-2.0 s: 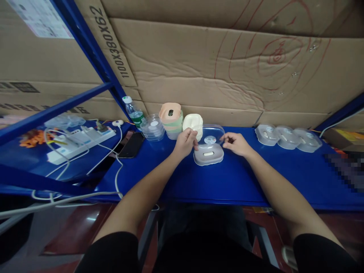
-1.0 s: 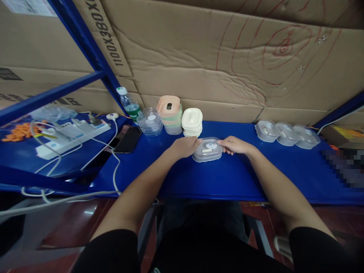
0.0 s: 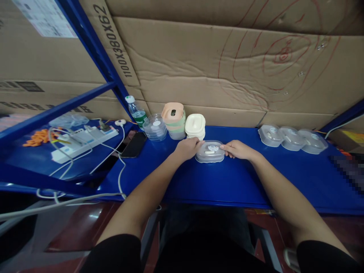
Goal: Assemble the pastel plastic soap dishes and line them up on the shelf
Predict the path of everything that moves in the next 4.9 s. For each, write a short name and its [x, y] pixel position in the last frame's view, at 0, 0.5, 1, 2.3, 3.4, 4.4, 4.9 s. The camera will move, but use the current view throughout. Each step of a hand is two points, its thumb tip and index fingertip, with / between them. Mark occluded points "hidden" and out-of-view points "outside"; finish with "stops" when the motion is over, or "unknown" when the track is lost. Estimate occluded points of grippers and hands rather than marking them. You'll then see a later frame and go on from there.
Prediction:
clear plastic lid: [210, 149] [209, 150] [210, 151] [213, 149] [246, 133] [255, 135] [255, 135]
grey soap dish: [210, 153] [209, 154] [210, 155] [213, 153] [246, 136] [255, 138] [255, 138]
cream soap dish base: [195, 124] [195, 124] [195, 124] [195, 124] [195, 124] [197, 122] [216, 152]
left hand: [203, 142]/[197, 146] [203, 142]/[196, 148] [203, 141]/[199, 149] [206, 144]/[203, 151] [208, 153]/[203, 146] [196, 137]/[197, 132] [213, 160]/[206, 157]
right hand: [219, 146]/[227, 156] [218, 147]/[227, 154] [218, 151]/[224, 149] [215, 159]/[211, 138] [236, 140]/[245, 126] [222, 144]/[222, 135] [223, 142]/[222, 138]

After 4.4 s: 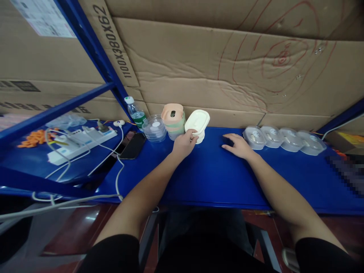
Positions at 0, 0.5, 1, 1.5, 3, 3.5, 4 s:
cream soap dish base: [197, 123] [216, 153] [213, 156] [213, 155] [216, 163] stops
pink soap dish tray: [172, 113] [172, 113] [173, 113] [172, 112] [215, 152] stops
left hand: [196, 138]/[196, 133] [213, 161]/[206, 158] [177, 122]/[173, 119] [170, 119]/[168, 121] [205, 152]/[201, 153] [195, 133]/[193, 132] [163, 130]/[160, 127]
right hand: [222, 145]/[222, 136] [222, 143]/[222, 139] [219, 149]/[218, 144] [219, 149]/[218, 144] [218, 146]/[230, 157] [219, 146]/[228, 155] [218, 147]/[227, 155]

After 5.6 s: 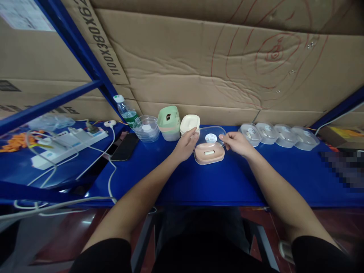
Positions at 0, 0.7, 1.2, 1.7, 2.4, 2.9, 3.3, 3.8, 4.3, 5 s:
pink soap dish tray: [209, 154] [209, 153] [209, 150] [209, 148] [211, 148] [222, 138] [230, 133] [231, 131] [230, 131] [233, 132]
clear plastic lid: [211, 137] [209, 149] [210, 147] [209, 145] [212, 145] [223, 135] [231, 130] [232, 128] [231, 129] [234, 130]
cream soap dish base: [190, 124] [190, 124] [190, 124] [190, 124] [190, 124] [190, 124] [190, 125] [193, 123] [212, 143] [207, 155]
right hand: [217, 136]/[226, 145] [215, 147]/[225, 152] [216, 143]/[224, 147] [217, 140]/[221, 144] [219, 137]/[220, 136] [219, 145]/[218, 136] [222, 143]/[222, 139] [228, 141]/[222, 133] [229, 131]/[228, 125] [213, 148]/[211, 146]

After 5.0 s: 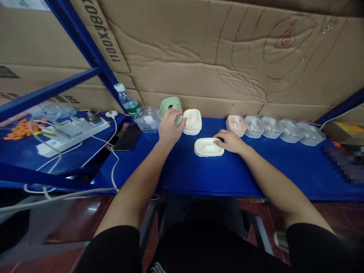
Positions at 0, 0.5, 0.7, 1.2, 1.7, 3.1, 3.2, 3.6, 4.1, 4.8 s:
cream soap dish base: [209, 147] [209, 147] [209, 147] [209, 148] [209, 148] [209, 154] [208, 155] hidden hidden hidden
green soap dish tray: [171, 106] [171, 106] [174, 102] [210, 123] [210, 136] [210, 145] stops
left hand: [185, 120]/[183, 115] [176, 118]/[174, 114] [179, 116]/[176, 113] [199, 127]/[195, 124] [197, 127]/[196, 137] [199, 138]/[196, 143] [199, 139]/[197, 143] [199, 137]/[198, 136] [157, 117]/[153, 115] [154, 117]/[152, 116]
right hand: [215, 141]/[213, 139] [215, 141]/[212, 135] [214, 141]/[212, 134] [221, 128]/[226, 112] [220, 126]/[227, 137] [214, 140]/[226, 148] stops

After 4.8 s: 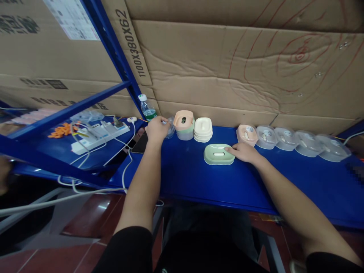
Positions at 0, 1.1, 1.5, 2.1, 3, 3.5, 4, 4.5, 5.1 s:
green soap dish tray: [219, 154] [219, 156] [220, 153] [219, 152] [219, 149] [223, 144] [229, 135] stops
clear plastic lid: [167, 125] [222, 144] [220, 149] [219, 149] [219, 147] [223, 141] [229, 133] [229, 130] [230, 131]
cream soap dish base: [203, 127] [203, 127] [203, 127] [203, 127] [203, 127] [203, 127] [203, 127] [204, 126] [218, 129]
left hand: [169, 123]/[167, 122] [217, 150]/[213, 133] [214, 162]/[213, 144] [210, 162]/[213, 143] [208, 159]/[208, 142] [216, 159]/[214, 142] [217, 162]/[216, 144] [213, 150]/[211, 134] [208, 140]/[208, 136]
right hand: [224, 148]/[234, 157] [227, 157]/[225, 134] [227, 163]/[223, 140] [225, 161]/[221, 139] [224, 158]/[221, 138] [233, 143]/[225, 138] [233, 146]/[227, 134] [226, 149]/[223, 141] [234, 138]/[233, 127]

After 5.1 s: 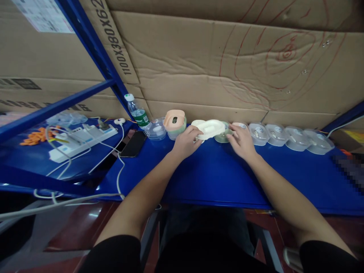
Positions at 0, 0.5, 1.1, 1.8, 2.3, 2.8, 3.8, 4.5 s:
cream soap dish base: [210, 129] [211, 157] [212, 157] [216, 166] [216, 166] [216, 166] hidden hidden
pink soap dish tray: [175, 120] [175, 120] [175, 120] [211, 138] [216, 157] [214, 156] [214, 157] [213, 159]
clear plastic lid: [156, 129] [156, 129] [156, 129] [156, 129] [156, 129] [156, 129] [159, 106] [214, 147]
left hand: [201, 139]/[202, 135] [209, 153]/[202, 150] [176, 131]/[174, 126] [199, 132]/[198, 128] [205, 155]/[205, 155] [203, 144]/[198, 140] [161, 114]/[159, 113] [205, 138]/[203, 139]
right hand: [228, 136]/[226, 126] [213, 157]/[211, 150] [213, 157]/[211, 150] [223, 140]/[226, 134] [220, 148]/[231, 153] [218, 149]/[230, 155] [218, 148]/[228, 153] [218, 161]/[217, 137]

